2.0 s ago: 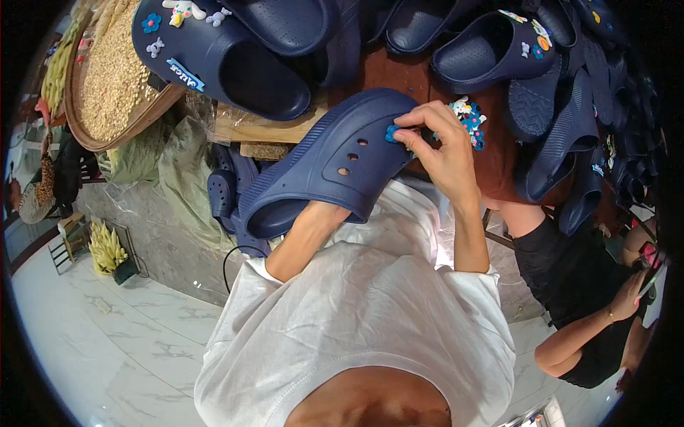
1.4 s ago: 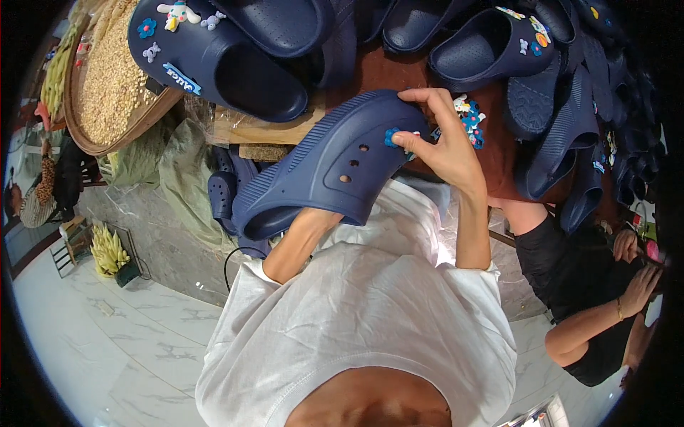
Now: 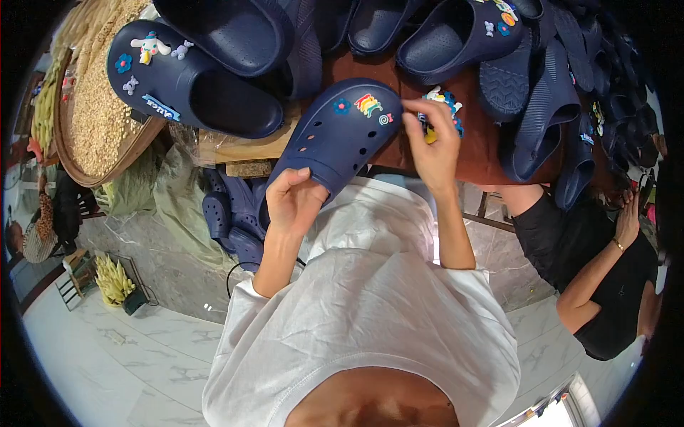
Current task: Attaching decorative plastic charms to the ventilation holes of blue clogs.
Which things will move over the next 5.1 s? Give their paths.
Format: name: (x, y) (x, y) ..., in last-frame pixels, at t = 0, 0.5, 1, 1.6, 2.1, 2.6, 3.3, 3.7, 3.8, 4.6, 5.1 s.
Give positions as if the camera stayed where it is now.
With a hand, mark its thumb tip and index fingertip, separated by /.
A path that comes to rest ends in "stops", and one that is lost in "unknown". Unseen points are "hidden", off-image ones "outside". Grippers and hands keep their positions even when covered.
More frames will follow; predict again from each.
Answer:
blue flower charm: (342, 106) (343, 103) (343, 103) (345, 111) (353, 119) (339, 114) (337, 115) (334, 118) (335, 120) (324, 119) (326, 119)
yellow ring charm: (431, 135) (432, 132) (387, 135) (379, 143) (385, 148) (378, 140) (372, 139) (373, 142) (374, 143) (366, 139) (366, 138)
left hand: (302, 171)/(319, 138) (317, 160)/(334, 139) (329, 158)/(347, 140) (341, 179)/(351, 153) (358, 203)/(359, 191) (336, 185)/(344, 154) (333, 186)/(335, 182) (338, 199)/(346, 185) (346, 202)/(349, 196) (327, 189)/(337, 156) (333, 190)/(342, 158)
right hand: (407, 118)/(409, 106) (429, 136)/(439, 127) (394, 138)/(393, 128) (386, 139)/(387, 137) (389, 146)/(397, 146) (379, 146)/(385, 136) (375, 147)/(374, 131) (370, 148)/(381, 141) (369, 148)/(382, 143) (362, 145)/(372, 139) (366, 144)/(371, 136)

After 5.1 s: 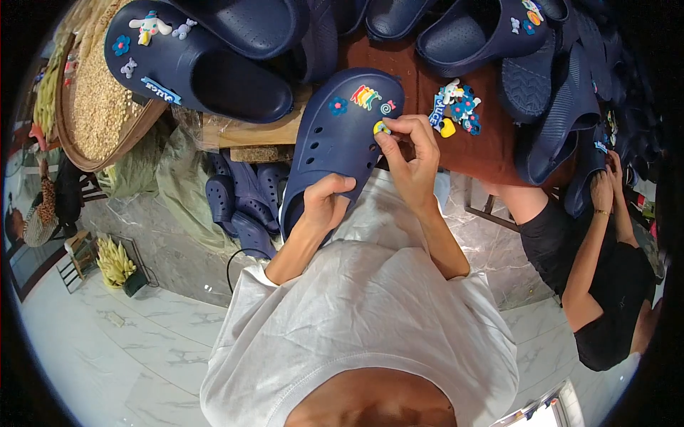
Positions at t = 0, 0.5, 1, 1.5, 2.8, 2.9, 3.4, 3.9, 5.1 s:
lavender bear charm: hidden hidden hidden hidden (394, 145) (378, 145) (372, 142) (369, 144) (375, 144)
yellow heart charm: (447, 128) (447, 128) (447, 128) (447, 128) (447, 128) (447, 128) (447, 128) (447, 128) (433, 128)
left hand: (343, 181)/(354, 148) (339, 179)/(348, 147) (338, 176)/(349, 147) (338, 178)/(350, 143) (338, 150)/(349, 144) (338, 151)/(349, 145) (340, 156)/(352, 148) (338, 160)/(349, 151) (349, 174)/(351, 150)
right hand: (380, 134)/(386, 126) (377, 135)/(387, 126) (417, 141)/(422, 131) (381, 136)/(385, 121) (407, 144)/(404, 138) (391, 146)/(388, 141) (383, 144)/(387, 140) (376, 151)/(378, 141) (427, 141)/(442, 123)

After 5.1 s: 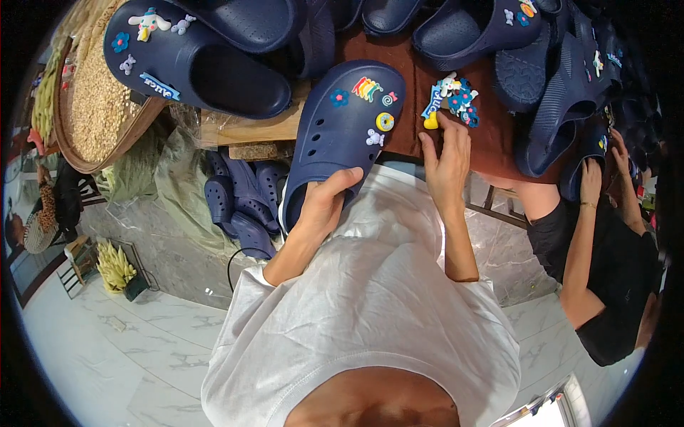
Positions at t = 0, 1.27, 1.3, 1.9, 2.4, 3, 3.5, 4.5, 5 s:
blue flower charm: (339, 97) (342, 97) (341, 98) (339, 96) (340, 97) (337, 96) (337, 98) (376, 109) (392, 115)
yellow ring charm: (385, 122) (387, 123) (387, 123) (384, 121) (386, 122) (382, 121) (381, 125) (400, 146) hidden
lavender bear charm: (375, 138) (377, 138) (377, 138) (373, 137) (374, 138) (371, 137) (369, 140) (387, 157) hidden
yellow heart charm: (432, 121) (376, 164) (376, 164) (368, 163) (372, 158) (367, 153) (369, 159) (376, 175) (374, 180)
blue Alice banner charm: (433, 102) (433, 102) (433, 102) (433, 102) (433, 102) (433, 102) (433, 102) (403, 122) (351, 140)
left hand: (350, 167)/(350, 144) (379, 183)/(364, 153) (379, 182)/(364, 154) (371, 177)/(363, 157) (370, 173)/(363, 156) (367, 169)/(355, 146) (308, 154)/(325, 135) (323, 154)/(335, 135) (321, 138)/(343, 134)
right hand: (427, 134)/(441, 116) (383, 163)/(384, 159) (384, 164)/(385, 160) (379, 163)/(380, 158) (382, 156)/(383, 155) (373, 155)/(379, 152) (412, 144)/(421, 136) (424, 132)/(423, 123) (378, 152)/(361, 139)

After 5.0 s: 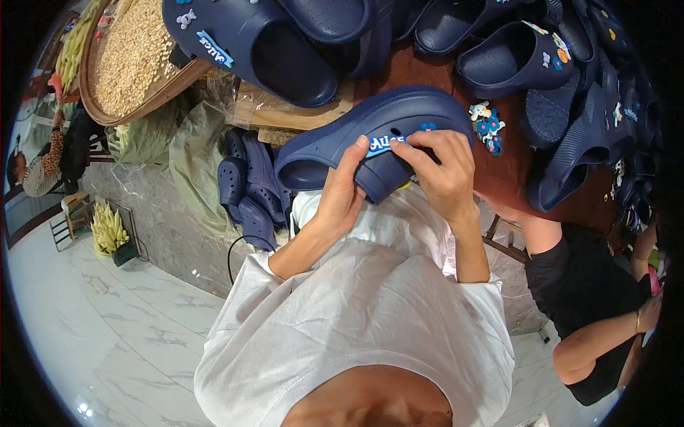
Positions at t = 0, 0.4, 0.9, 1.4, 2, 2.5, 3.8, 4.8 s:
navy clog with rainbow charm: (372, 145) (372, 146) (371, 146) (379, 140) (393, 138) (439, 75) outside (580, 34)
blue flower charm: (427, 128) (428, 132) (427, 134) (425, 131) (424, 123) (425, 39) hidden hidden
yellow heart charm: (405, 185) (405, 187) (403, 190) (403, 185) (410, 184) (452, 119) hidden hidden
blue Alice banner charm: (385, 144) (388, 147) (382, 146) (385, 139) (381, 136) (388, 78) hidden hidden
navy clog: hidden hidden hidden hidden hidden hidden (215, 201) (232, 182)
left hand: (359, 136)/(377, 138) (376, 149)/(376, 137) (379, 150)/(374, 135) (371, 140)/(375, 132) (361, 140)/(376, 134) (370, 92)/(410, 85) (298, 168)/(302, 153) (232, 196)/(228, 201)
right hand: (410, 160)/(398, 144) (409, 163)/(397, 147) (404, 163)/(395, 149) (414, 164)/(411, 150) (414, 151)/(414, 136) (383, 189)/(427, 146) (591, 12)/(576, 10) (413, 135)/(406, 129)

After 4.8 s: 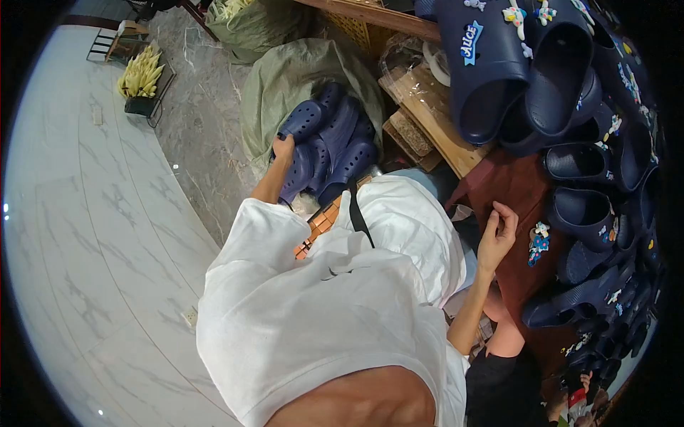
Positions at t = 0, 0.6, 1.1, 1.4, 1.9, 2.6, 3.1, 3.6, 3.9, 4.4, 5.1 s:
navy clog: (302, 123) (293, 112) (356, 157) (497, 223) (519, 222) (513, 213) (517, 217) (504, 216) (501, 214) (502, 208) (510, 215)
white long-eared character charm: hidden hidden hidden (548, 235) (548, 235) (540, 234) (533, 210) (527, 219) (521, 214) stops
left hand: (291, 134)/(282, 135) (280, 116)/(277, 119) (312, 123)/(333, 110) (441, 193)/(438, 189) (476, 220)/(482, 212) (489, 186)/(500, 189) (499, 188)/(514, 193) (487, 188)/(501, 197) stops
right hand: (495, 212)/(494, 205) (491, 214)/(491, 207) (494, 220)/(495, 213) (519, 247)/(523, 237) (522, 232)/(531, 225) (537, 233)/(546, 230) (524, 210)/(532, 210) (527, 219)/(535, 217) (520, 215)/(527, 215) (523, 208)/(529, 208) (517, 213)/(525, 205)

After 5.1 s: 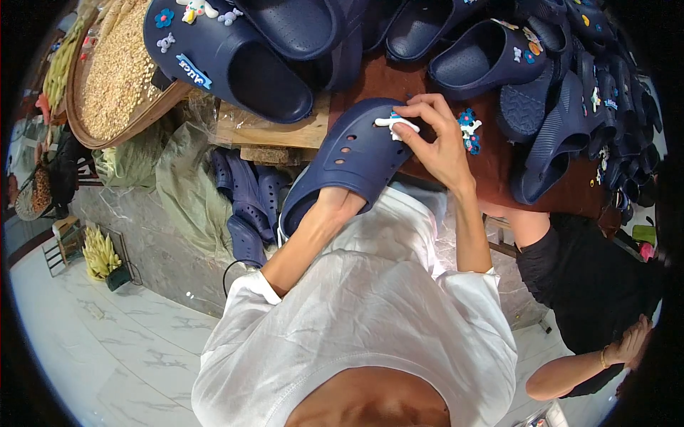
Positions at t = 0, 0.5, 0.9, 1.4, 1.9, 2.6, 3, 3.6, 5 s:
navy clog: (346, 165) (345, 171) (342, 175) (357, 152) (357, 148) (354, 147) stops
white long-eared character charm: (397, 126) (397, 145) (387, 147) (390, 121) (382, 109) (382, 108) (381, 108) (375, 106) (376, 106)
small flat brown piece: hidden hidden (447, 129) (447, 129) (447, 129) (389, 134) (393, 132) (416, 136) hidden
right hand: (397, 130)/(400, 114) (401, 145)/(393, 108) (394, 143)/(391, 118) (403, 117)/(410, 95) (447, 137)/(452, 128) (395, 145)/(396, 134) (400, 143)/(401, 133) (448, 143)/(456, 136) (396, 116)/(400, 107)

